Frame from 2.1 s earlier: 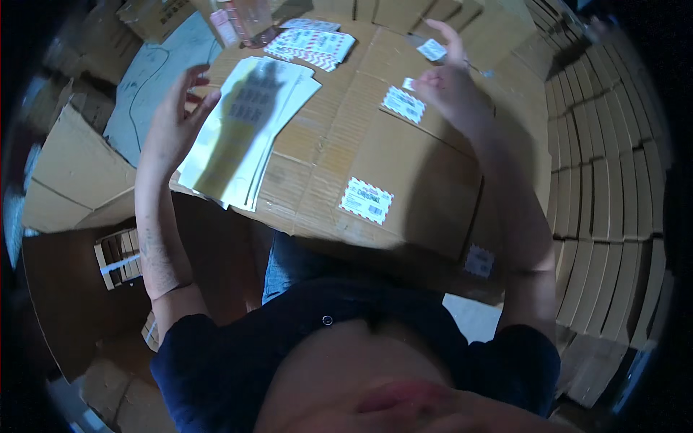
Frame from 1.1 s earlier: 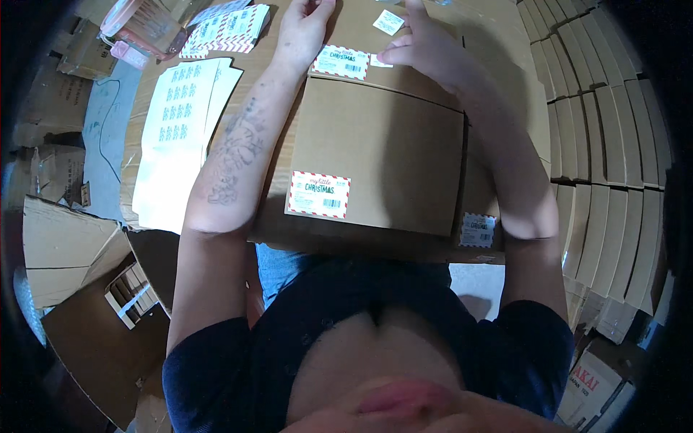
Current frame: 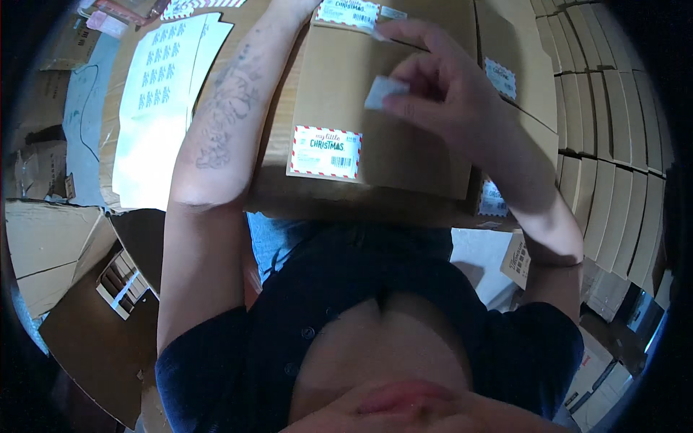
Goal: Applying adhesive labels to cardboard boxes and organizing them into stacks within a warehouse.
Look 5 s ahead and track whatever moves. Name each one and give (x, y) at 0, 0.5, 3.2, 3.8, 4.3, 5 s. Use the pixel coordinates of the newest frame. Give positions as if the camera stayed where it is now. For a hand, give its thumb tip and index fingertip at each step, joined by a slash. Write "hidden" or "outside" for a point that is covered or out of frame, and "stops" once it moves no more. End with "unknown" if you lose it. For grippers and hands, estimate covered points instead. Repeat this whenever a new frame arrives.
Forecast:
brown cardboard box with Christmas label: (398, 19) (398, 19) (398, 19) (398, 19) (398, 19) outside
small white label: (384, 93) (374, 138) (372, 145) stops
small white label: (380, 34) (361, 75) (523, 153) (532, 96) (509, 78) (498, 80)
right hand: (391, 104)/(383, 27) (379, 141)/(371, 77) (507, 188)/(526, 154) (532, 102)/(535, 100) (507, 77)/(511, 81) (517, 82)/(538, 72)

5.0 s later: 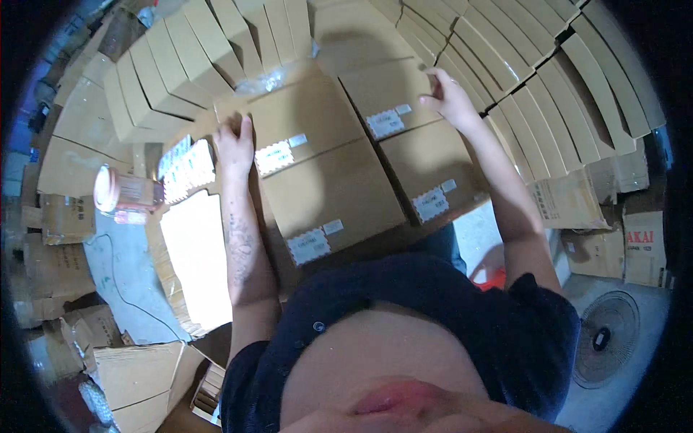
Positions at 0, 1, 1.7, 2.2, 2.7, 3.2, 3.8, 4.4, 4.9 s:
brown cardboard box with Christmas label: (303, 121) (304, 193) (271, 105) (385, 136) (388, 133) (394, 132) (394, 134) (379, 134) (361, 122)
brown cardboard box with Christmas label: (332, 198) (332, 198) (323, 182) (402, 193) (399, 189) (401, 189) (401, 194) (392, 194) (374, 188)
brown cardboard box with Christmas label: (392, 95) (423, 160) (398, 160) (417, 201) (413, 197) (417, 197) (415, 199) (398, 201) (381, 195)
brown cardboard box with Christmas label: (433, 168) (433, 168) (433, 168) (433, 168) (395, 204) (398, 204) (397, 206) (384, 202) (376, 200)
small white label: (298, 140) (315, 226) (361, 191) (400, 162) (401, 156) (406, 150) (404, 154) (385, 151) (368, 153)
small white label: (403, 109) (432, 180) (389, 174) hidden hidden hidden hidden hidden hidden
left hand: (245, 121)/(230, 120) (255, 225)/(252, 219) (145, 235)/(164, 200) (351, 176)/(308, 146) (327, 161)/(308, 139) (305, 147)/(324, 129) (310, 160)/(318, 125) (297, 180)/(327, 160) (293, 178)/(305, 165)
right hand: (415, 100)/(426, 76) (470, 169)/(478, 145) (488, 174)/(460, 120) (500, 190)/(462, 128) (500, 204)/(470, 131) (497, 202)/(473, 133) (485, 214)/(472, 145) (474, 192)/(458, 160) (441, 169)/(440, 138)

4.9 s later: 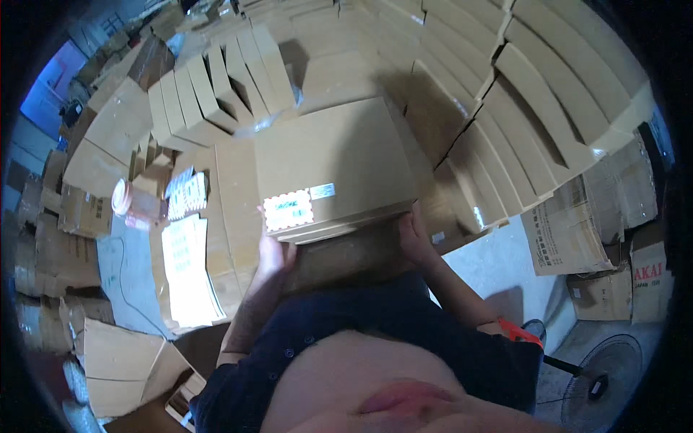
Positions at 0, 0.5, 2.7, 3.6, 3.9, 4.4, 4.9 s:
brown cardboard box with Christmas label: (334, 165) (308, 123) hidden hidden hidden hidden hidden
brown cardboard box with Christmas label: (342, 225) (320, 185) hidden hidden hidden hidden hidden
brown cardboard box with Christmas label: (346, 232) (325, 201) hidden hidden hidden hidden hidden
brown cardboard box with Christmas label: (349, 237) (328, 218) hidden hidden hidden hidden hidden
small white label: (323, 192) (297, 135) hidden hidden hidden hidden hidden
plain brown cardboard box: (224, 84) (224, 84) (224, 84) (224, 84) (224, 84) (227, 88) (232, 128)
plain brown cardboard box: (245, 76) (245, 76) (245, 76) (245, 76) (245, 76) (245, 76) (255, 128)
plain brown cardboard box: (262, 70) (262, 70) (262, 70) (262, 70) (262, 70) (264, 64) (281, 122)
plain brown cardboard box: (277, 65) (277, 65) (277, 65) (277, 65) (277, 65) (278, 52) (292, 124)
left hand: (268, 210)/(281, 200) (250, 188)/(271, 178) (182, 31)/outside (59, 235)/(60, 222) (171, 126)/(169, 116) (230, 141)/(216, 119) (241, 160)/(222, 143)
right hand: (400, 209)/(404, 180) (391, 168)/(388, 143) (385, 210)/(385, 188) (394, 210)/(390, 192) (284, 119)/(279, 103) (268, 118)/(246, 83) (304, 161)/(312, 127)

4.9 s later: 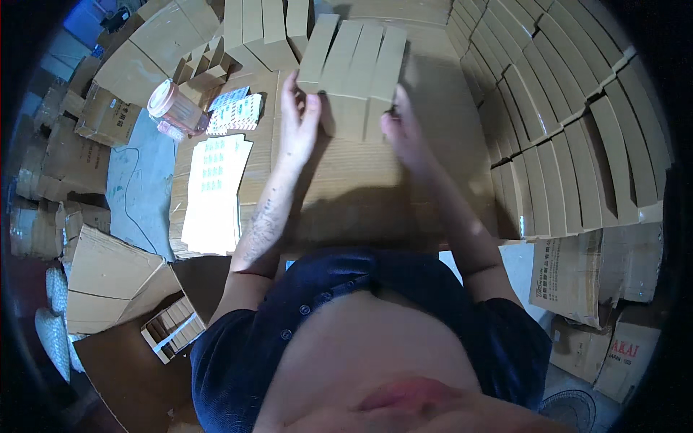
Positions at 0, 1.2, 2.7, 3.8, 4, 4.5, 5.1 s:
plain brown cardboard box: (315, 60) (340, 211) (343, 189) stops
plain brown cardboard box: (340, 67) (359, 134) (368, 121) (350, 115) (348, 122) (342, 126) (350, 124)
plain brown cardboard box: (364, 71) (435, 110) (436, 96) (433, 117) (429, 122) (429, 136) (428, 128)
plain brown cardboard box: (388, 76) (446, 175) (427, 185) stops
left hand: (317, 94)/(296, 72) (292, 222)/(314, 202) (327, 145)/(326, 109) (335, 145)/(315, 121) (330, 157)/(310, 129) (328, 169)/(330, 142) (342, 128)/(318, 104)
right hand: (379, 116)/(392, 87) (448, 226)/(447, 197) (421, 78)/(430, 68) (418, 88)/(431, 87) (413, 87)/(428, 88) (420, 98)/(433, 100) (415, 90)/(427, 95)

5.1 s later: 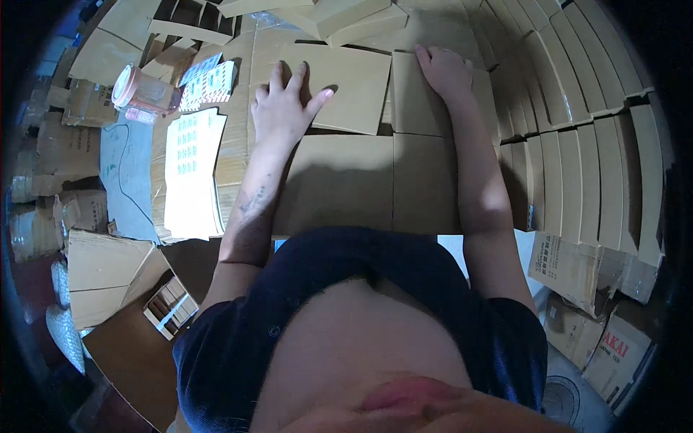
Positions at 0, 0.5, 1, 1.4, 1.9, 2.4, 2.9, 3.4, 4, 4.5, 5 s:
plain brown cardboard box: (338, 89) (344, 79) (323, 89) stops
plain brown cardboard box: (431, 94) (418, 75) (411, 78) stops
sheets of striped Christmas labels: (208, 87) (208, 87) (208, 87) (208, 87) (208, 87) (208, 87) (213, 81) (218, 79) (210, 81) (264, 59) (270, 68)
left hand: (329, 93)/(301, 66) (352, 68)/(341, 53) (360, 99)/(361, 82) (189, 182)/(175, 177) (203, 58)/(179, 69) (208, 58)/(177, 41) (200, 83)/(189, 75) (213, 81)/(185, 82) (206, 82)/(184, 64) (257, 60)/(234, 37) (270, 67)/(253, 43)
right hand: (417, 49)/(432, 55) (411, 31)/(420, 38) (413, 29)/(422, 32) (413, 26)/(422, 26) (414, 27)/(422, 28) (416, 29)/(425, 30) (411, 27)/(418, 29) (411, 30)/(418, 31) (406, 30)/(415, 31) (320, 53)/(319, 29) (311, 55)/(308, 30)

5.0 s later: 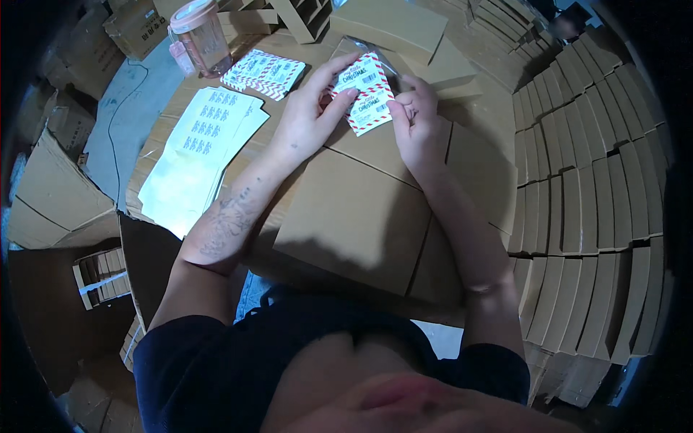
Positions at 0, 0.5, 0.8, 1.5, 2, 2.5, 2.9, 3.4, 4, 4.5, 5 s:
sheets of striped Christmas labels: (364, 93) (361, 94) (360, 101) (360, 128) (360, 113) (363, 116) (353, 95) (371, 127) (371, 133) (360, 152) (364, 142)
striped Christmas label: hidden hidden hidden hidden hidden hidden (367, 122) (377, 49) (389, 54) (357, 86) (374, 69)
left hand: (355, 92)/(353, 57) (348, 84)/(347, 58) (343, 82)/(341, 64) (354, 98)/(369, 98) (350, 94)/(362, 89) (356, 100)/(365, 93) (331, 79)/(332, 67) (359, 103)/(357, 87) (359, 108)/(361, 94) (360, 118)/(356, 107) (360, 109)/(357, 100)
right hand: (389, 103)/(405, 79) (378, 103)/(399, 75) (370, 115)/(380, 83) (366, 138)/(363, 134) (358, 134)/(366, 120) (364, 140)/(367, 143) (367, 136)/(375, 125) (377, 115)/(368, 78) (376, 116)/(386, 72) (376, 131)/(362, 103) (378, 122)/(371, 87)

